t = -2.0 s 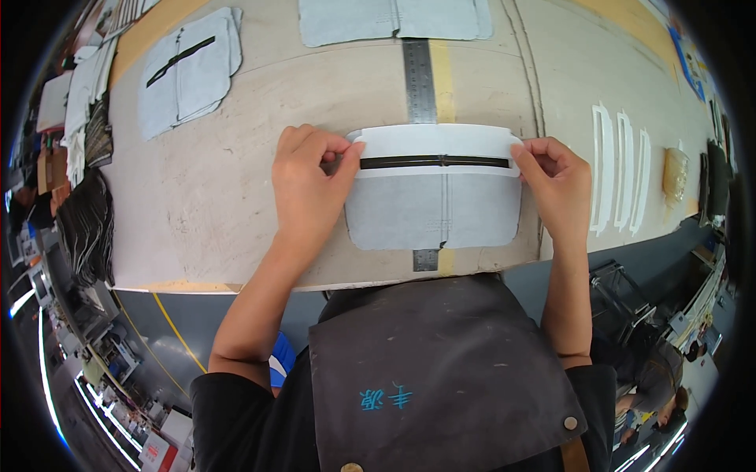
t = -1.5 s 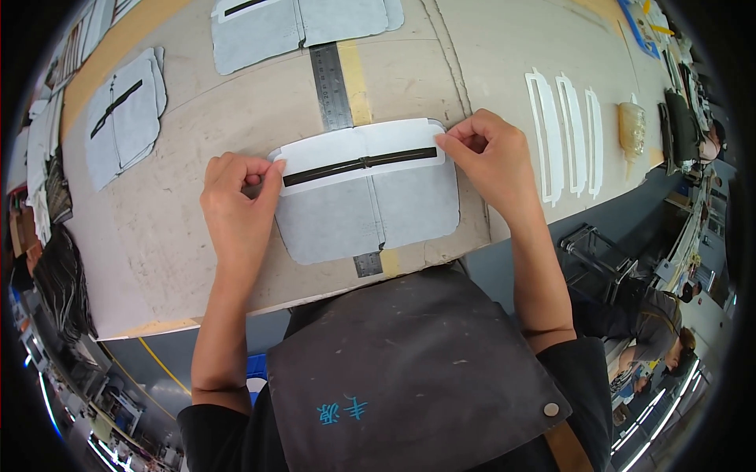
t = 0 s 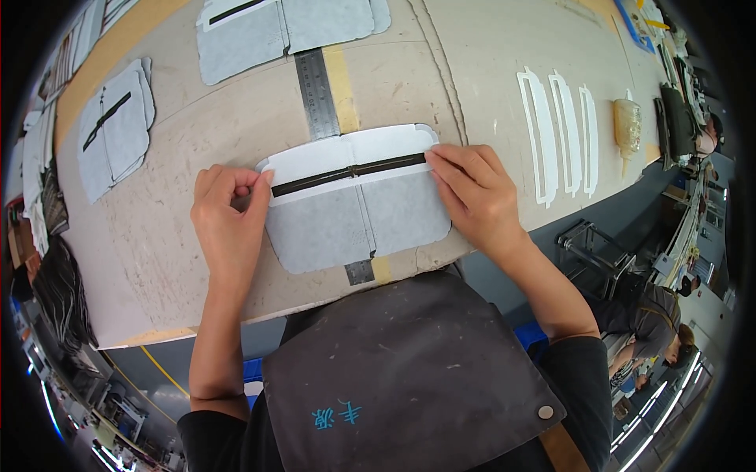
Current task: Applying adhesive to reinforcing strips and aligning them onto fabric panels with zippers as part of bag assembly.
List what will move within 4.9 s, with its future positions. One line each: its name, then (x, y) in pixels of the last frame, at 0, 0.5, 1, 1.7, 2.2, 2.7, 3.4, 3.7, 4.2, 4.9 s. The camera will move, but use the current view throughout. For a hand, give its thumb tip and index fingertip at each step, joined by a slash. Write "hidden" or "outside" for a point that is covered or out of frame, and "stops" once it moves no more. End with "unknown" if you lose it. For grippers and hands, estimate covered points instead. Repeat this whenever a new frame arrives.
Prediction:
left hand: (265, 176)/(254, 187) (259, 178)/(248, 185) (273, 228)/(276, 196) (258, 222)/(258, 200) (392, 227)/(401, 196) (390, 225)/(399, 195) (265, 233)/(268, 206) (256, 227)/(260, 208) (357, 194)/(357, 183) (298, 214)/(302, 197)
right hand: (443, 175)/(432, 156) (441, 181)/(432, 155) (454, 182)/(441, 153) (455, 184)/(454, 158) (442, 206)/(431, 175) (443, 204)/(430, 175) (447, 189)/(436, 161) (447, 184)/(443, 161) (412, 189)/(401, 174) (396, 203)/(370, 180)

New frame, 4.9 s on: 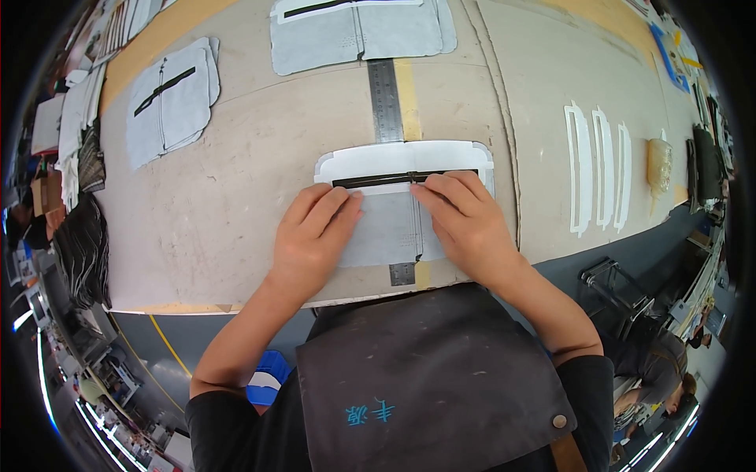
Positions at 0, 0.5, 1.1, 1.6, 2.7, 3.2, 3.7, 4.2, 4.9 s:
grey fabric panel with zipper slot: (399, 210) (399, 210) (399, 210) (422, 206) (416, 205) (413, 206) stops
white slotted reinforcing strip: (404, 164) (404, 164) (404, 164) (427, 163) (450, 152) (449, 153) (448, 152) (408, 154) (408, 154)
left hand: (347, 212)/(356, 196) (322, 219)/(326, 190) (358, 174)/(363, 150) (416, 176)/(422, 155) (442, 140)/(425, 140) (436, 138)/(421, 140) unknown
right hand: (441, 215)/(422, 189) (491, 205)/(487, 163) (492, 179)/(492, 143) (451, 174)/(444, 146) (471, 187)/(467, 170) (468, 189)/(463, 169) (472, 188)/(459, 165) (473, 192)/(446, 160) (467, 183)/(451, 158)

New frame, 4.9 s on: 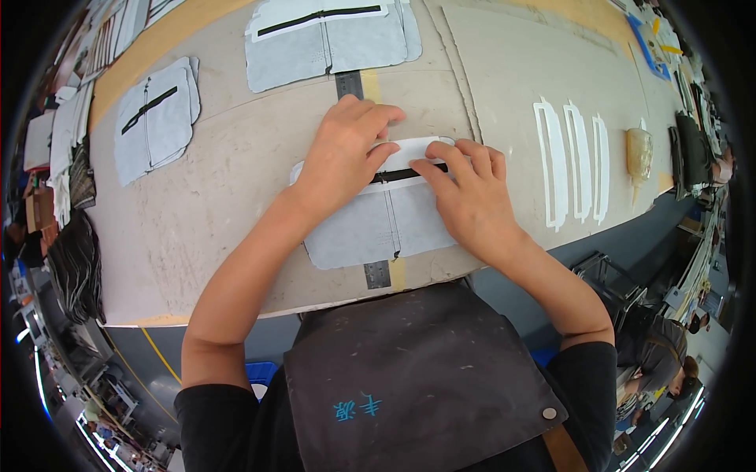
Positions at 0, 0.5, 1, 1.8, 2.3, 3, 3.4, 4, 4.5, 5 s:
white slotted reinforcing strip: (396, 162) (396, 162) (396, 162) (396, 162) (396, 162) (396, 162) (396, 162) (396, 162) (396, 162) (368, 172)
left hand: (388, 143)/(397, 117) (337, 159)/(336, 138) (338, 160)/(333, 149) (324, 167)/(319, 163) (375, 213)/(383, 164) (378, 244)/(379, 181) (347, 234)/(333, 171) (336, 239)/(318, 176) (311, 184)/(307, 144) (291, 177)/(292, 176)
right hand: (441, 186)/(423, 162) (424, 199)/(391, 172) (401, 203)/(372, 182) (400, 203)/(374, 178) (410, 196)/(393, 151) (408, 215)/(396, 160) (429, 206)/(417, 154) (429, 199)/(422, 142) (466, 156)/(458, 121) (451, 169)/(449, 160)

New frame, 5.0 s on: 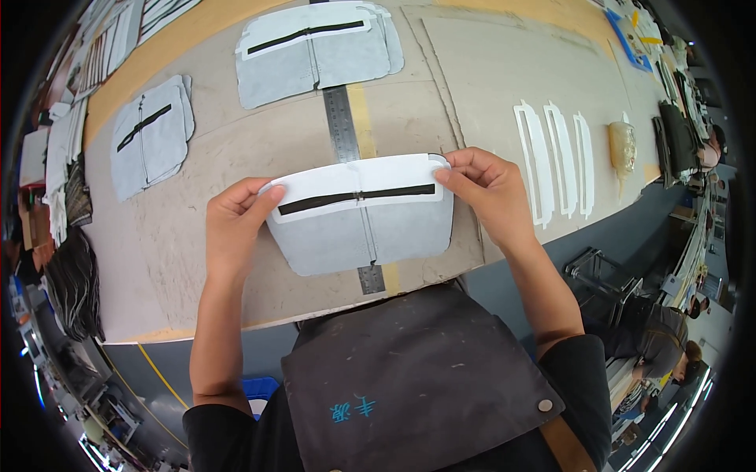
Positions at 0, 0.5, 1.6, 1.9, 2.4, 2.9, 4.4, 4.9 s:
grey fabric panel with zipper slot: (363, 217) (357, 221) (363, 204) (363, 202) (362, 203) (362, 208) (357, 197) (360, 194)
white slotted reinforcing strip: (357, 182) (354, 187) (358, 172) (358, 168) (356, 164) (352, 164) (352, 156) (352, 150)
left hand: (284, 190)/(284, 189) (265, 182)/(271, 182) (269, 178)/(275, 185) (270, 175)/(276, 180) (277, 173)/(282, 177) (344, 200)/(348, 187) (311, 167)/(307, 163) (303, 151)/(309, 154)
right hand: (436, 175)/(434, 167) (438, 181)/(435, 167) (445, 161)/(434, 160) (440, 160)/(432, 159) (434, 152)/(428, 148) (395, 212)/(375, 194) (407, 160)/(411, 113) (425, 136)/(416, 135)

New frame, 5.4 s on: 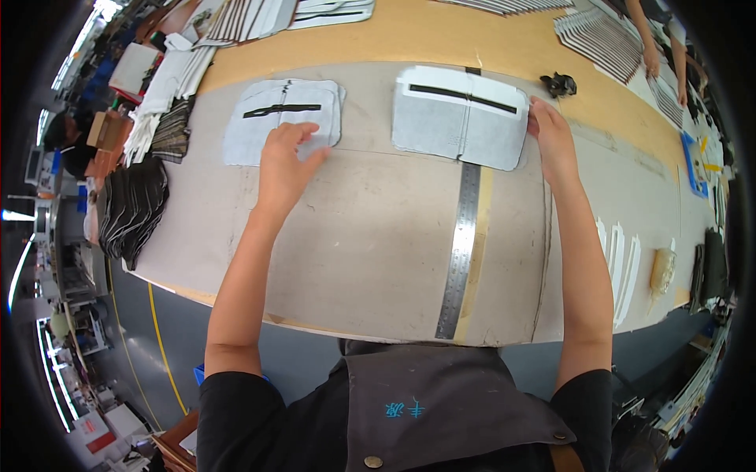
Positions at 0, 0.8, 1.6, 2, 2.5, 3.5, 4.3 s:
grey fabric panel with zipper slot: (280, 120) (414, 226) (463, 271) stops
left hand: (324, 145)/(315, 125) (434, 272)/(438, 262) (418, 234)/(411, 205) (408, 242)/(408, 225) (412, 229)/(407, 225) (430, 296)/(439, 239) (438, 306)/(448, 248)
right hand: (529, 104)/(520, 100) (481, 224)/(471, 223) (453, 283)/(470, 238) (461, 286)/(467, 246) (463, 286)/(470, 247) (457, 290)/(462, 250) (455, 290)/(463, 252)

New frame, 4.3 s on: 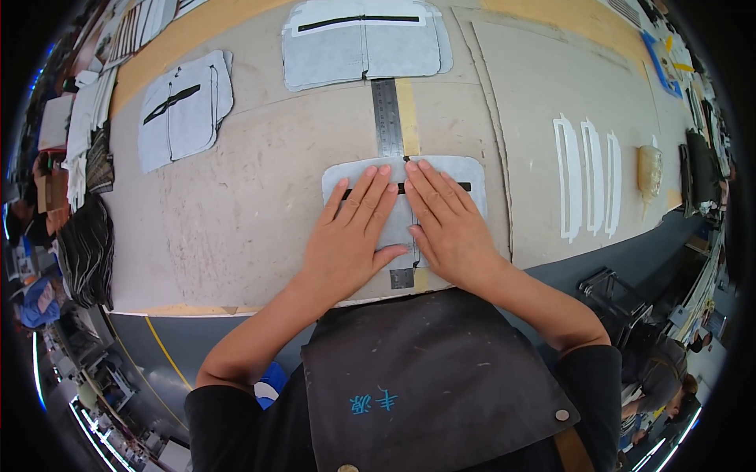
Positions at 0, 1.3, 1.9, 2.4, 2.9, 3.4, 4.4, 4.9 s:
white slotted reinforcing strip: (572, 177) (572, 177) (572, 177) (572, 177) (572, 177) (560, 150) (414, 176) (407, 174)
left hand: (398, 252)/(389, 184) (407, 249)/(405, 177) (386, 242)/(360, 163) (514, 226)/(540, 202) (547, 236)/(557, 218) (528, 175)/(529, 169) (334, 176)/(329, 181) (336, 177)/(324, 179)
right hand: (411, 229)/(408, 185) (437, 220)/(449, 164) (436, 218)/(460, 162) (571, 248)/(564, 224) (579, 239)/(562, 226) (582, 210)/(573, 200) (480, 168)/(480, 174) (474, 165)/(475, 171)

